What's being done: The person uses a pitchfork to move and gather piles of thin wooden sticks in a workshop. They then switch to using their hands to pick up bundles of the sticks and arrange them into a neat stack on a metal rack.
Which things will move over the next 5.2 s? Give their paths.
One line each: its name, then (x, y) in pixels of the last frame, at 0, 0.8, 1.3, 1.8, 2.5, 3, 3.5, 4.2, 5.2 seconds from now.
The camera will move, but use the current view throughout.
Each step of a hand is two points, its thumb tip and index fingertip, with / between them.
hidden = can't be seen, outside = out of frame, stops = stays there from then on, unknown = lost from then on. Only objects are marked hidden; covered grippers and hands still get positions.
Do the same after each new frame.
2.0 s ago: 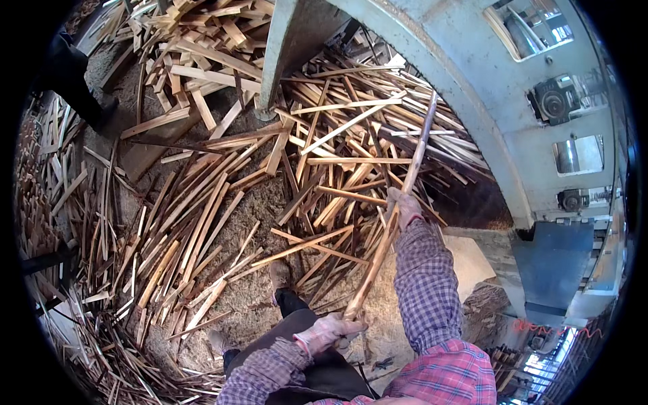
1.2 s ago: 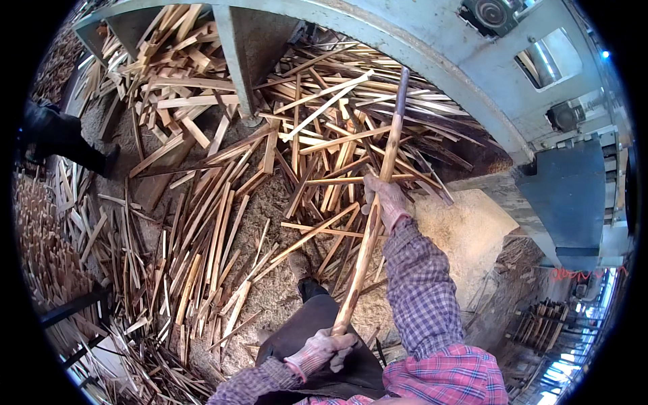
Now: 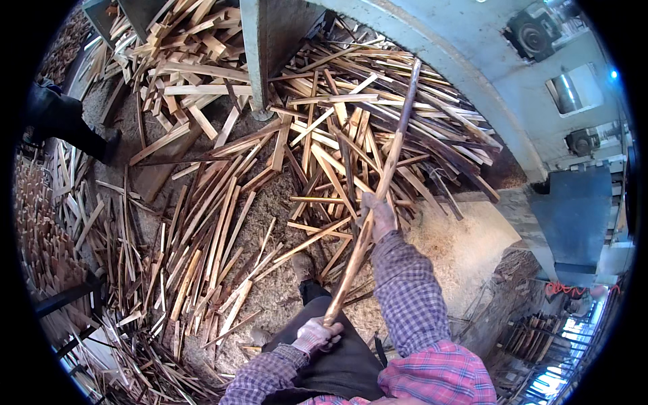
wooden-handled pitchfork: (386, 182) (374, 185) (378, 215) (351, 199) (317, 301) (319, 267) (302, 329) (316, 243) (349, 163)
pile of thin wooden sticks: (364, 127) (350, 135) (359, 145) (354, 150) (291, 233) (309, 185) (270, 286) (304, 175) (304, 175)
left hand: (341, 326)/(336, 329) (323, 320)/(318, 319) (326, 380)/(315, 379) (300, 357)/(294, 360) outside outside outside outside (330, 252)/(355, 253)
right hand: (366, 193)/(364, 197) (352, 205)/(351, 210) (365, 210)/(362, 215) (328, 207)/(327, 211) (272, 332)/(270, 336) (332, 200)/(330, 209) (268, 346)/(273, 350) (271, 281)/(283, 266) (341, 141)/(340, 150)

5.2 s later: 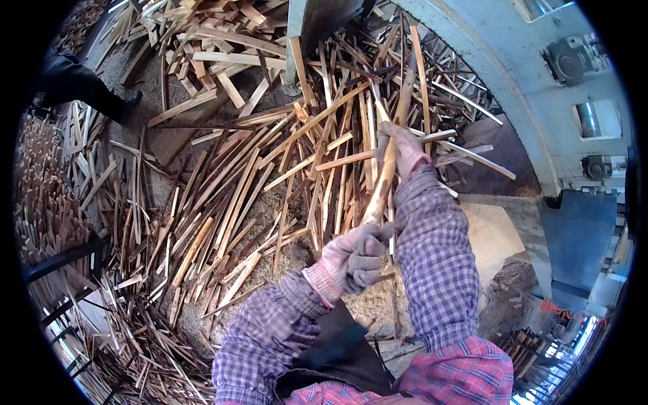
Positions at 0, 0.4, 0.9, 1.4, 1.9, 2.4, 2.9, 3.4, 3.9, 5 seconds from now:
wooden-handled pitchfork: (394, 145) (397, 181) (341, 256) (325, 250) (347, 237) (310, 296) (262, 304) (278, 276) (235, 338) (222, 333)
pile of thin wooden sticks: (359, 137) (374, 189) (270, 328) (292, 241) (273, 217) (198, 289) (235, 252) (293, 220) (230, 271) (253, 242)
left hand: (368, 226)/(391, 231) (369, 310)/(391, 309) (269, 399)/(279, 401) (251, 392)/(265, 394) (259, 387)/(271, 393) outside (188, 403)/outside (213, 390)/(211, 387) (189, 399)/(188, 391) (160, 389)/(158, 383)
right hand: (385, 124)/(382, 132) (387, 188)/(381, 193) (296, 307)/(296, 309) (288, 280)/(288, 281) (326, 210)/(329, 211) (252, 300)/(258, 299) (247, 288)/(255, 288) (265, 270)/(266, 273) (213, 344)/(212, 342) (235, 299)/(238, 300)

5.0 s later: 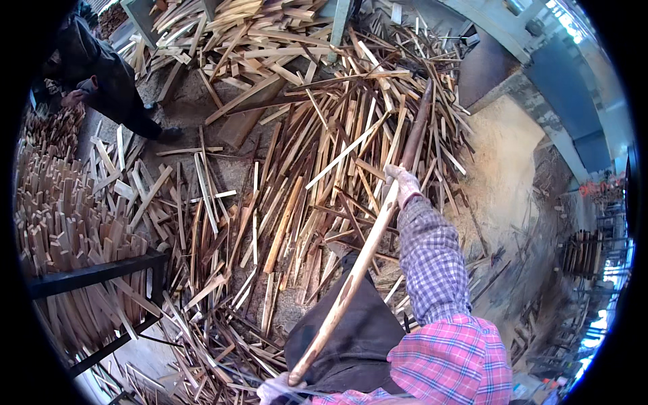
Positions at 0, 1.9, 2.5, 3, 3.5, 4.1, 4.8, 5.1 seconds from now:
wooden-handled pitchfork: (391, 200) (415, 147) (454, 183) (481, 242) (546, 241) stops
left hand: (297, 384)/(289, 378) (402, 259)/(399, 266) (444, 302)/(457, 309) (397, 353)/(399, 352) (388, 365)/(392, 364) (276, 333)/(268, 317) (416, 306)/(420, 297) (515, 245)/(501, 256)
right hand: (389, 167)/(389, 171) (388, 197)/(386, 205) (360, 227)/(352, 232) (380, 289)/(377, 289) (414, 381)/(413, 381) (427, 358)/(423, 359) (398, 370)/(396, 373) (411, 360)/(407, 361)

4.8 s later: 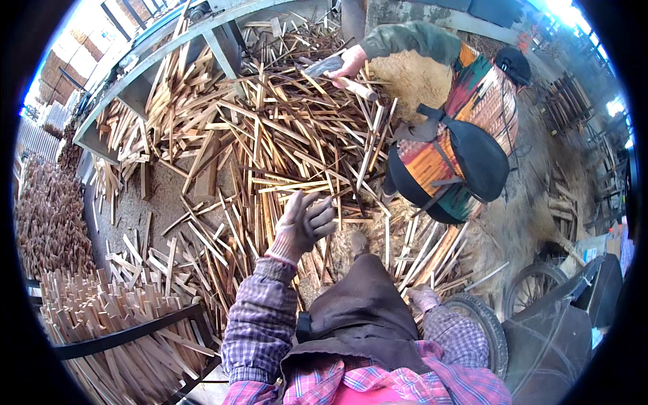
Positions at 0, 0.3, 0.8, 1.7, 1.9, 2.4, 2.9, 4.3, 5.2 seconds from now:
wooden-handled pitchfork: (344, 83) (344, 83) (344, 83) (344, 83) (344, 83) (344, 83) (335, 62) (289, 140) (264, 232)
pile of thin wooden sticks: (299, 132) (299, 132) (299, 132) (299, 132) (299, 132) (299, 132) (299, 132) (284, 143) (238, 190)
left hand: (293, 195)/(318, 196) (334, 108)/(363, 126) (357, 175)/(365, 186) (308, 268)/(314, 269) (302, 295)/(307, 299) (310, 257)/(316, 258) (334, 108)/(342, 119) (345, 198)/(348, 207) (302, 366)/(305, 363)
right hand: (407, 291)/(410, 296) (410, 274)/(409, 278) (417, 283)/(419, 287) (419, 296)/(423, 295) (415, 285)/(418, 280) (399, 196)/(395, 191) (335, 111)/(333, 116) (315, 144)/(320, 146) (286, 244)/(291, 243)

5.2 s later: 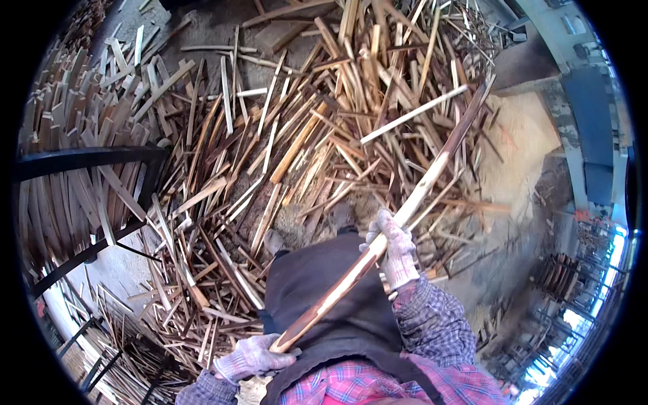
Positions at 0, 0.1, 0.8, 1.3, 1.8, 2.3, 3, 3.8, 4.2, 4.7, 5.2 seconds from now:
wooden-handled pitchfork: (413, 202) (420, 188) (410, 226) (367, 281) (439, 156) (432, 123) (396, 250) (406, 184) (341, 273) (349, 223) (372, 192)
pile of thin wooden sticks: (400, 106) (406, 105) (404, 140) (384, 155) (407, 99) (409, 104) (400, 157) (389, 120) (366, 160) (377, 134) (379, 125)
left hand: (301, 359)/(292, 345) (321, 351)/(309, 336) (306, 362)/(286, 351) (242, 387)/(236, 381) (311, 300)/(303, 296) (413, 219)/(417, 226) (324, 368)/(334, 363) (349, 339)/(337, 329) (282, 379)/(272, 366) (267, 377)/(265, 372) (295, 363)/(277, 363)
right hand: (385, 212)/(383, 211) (411, 180)/(406, 186) (417, 186)/(416, 190) (343, 288)/(348, 286) (430, 150)/(439, 151) (408, 130)/(413, 133) (357, 240)/(363, 245) (388, 160)/(387, 164) (339, 227)/(338, 228) (321, 220)/(323, 226) (350, 194)/(349, 200)

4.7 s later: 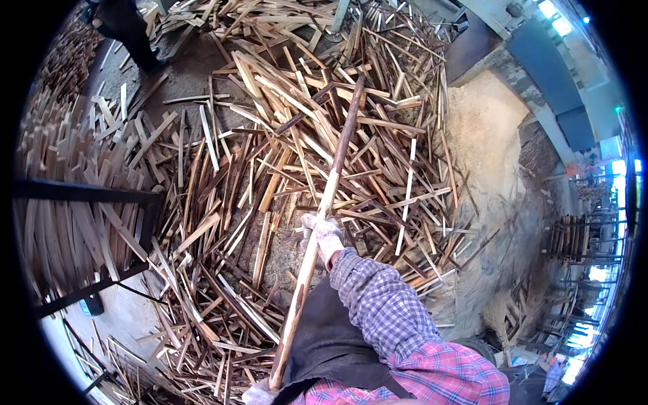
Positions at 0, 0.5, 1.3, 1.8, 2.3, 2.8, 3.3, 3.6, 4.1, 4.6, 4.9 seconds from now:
wooden-handled pitchfork: (325, 208) (342, 189) (291, 305) (311, 243) (312, 222) (287, 289) (297, 266) (375, 207) (415, 205) (385, 281) (376, 290)
pile of thin wooden sticks: (339, 137) (343, 133) (289, 184) (309, 162) (326, 166) (307, 201) (308, 194) (325, 184) (325, 184) (333, 191) (325, 186)
left hand: (279, 385)/(277, 382) (306, 365)/(288, 369) (279, 402)/(271, 394) (287, 394)/(277, 391) (286, 387)/(274, 387) outside outside (249, 334)/(240, 331) (373, 289)/(370, 295) (294, 390)/(283, 380) (278, 392)/(271, 383)
right hand: (305, 217)/(307, 223) (327, 192)/(328, 199) (292, 263)/(299, 267) (291, 251)/(296, 255) (307, 197)/(307, 202) (255, 314)/(259, 313) (269, 276)/(270, 274) (379, 187)/(377, 189) (394, 208)/(395, 214) (345, 290)/(342, 297) (340, 296)/(338, 302)

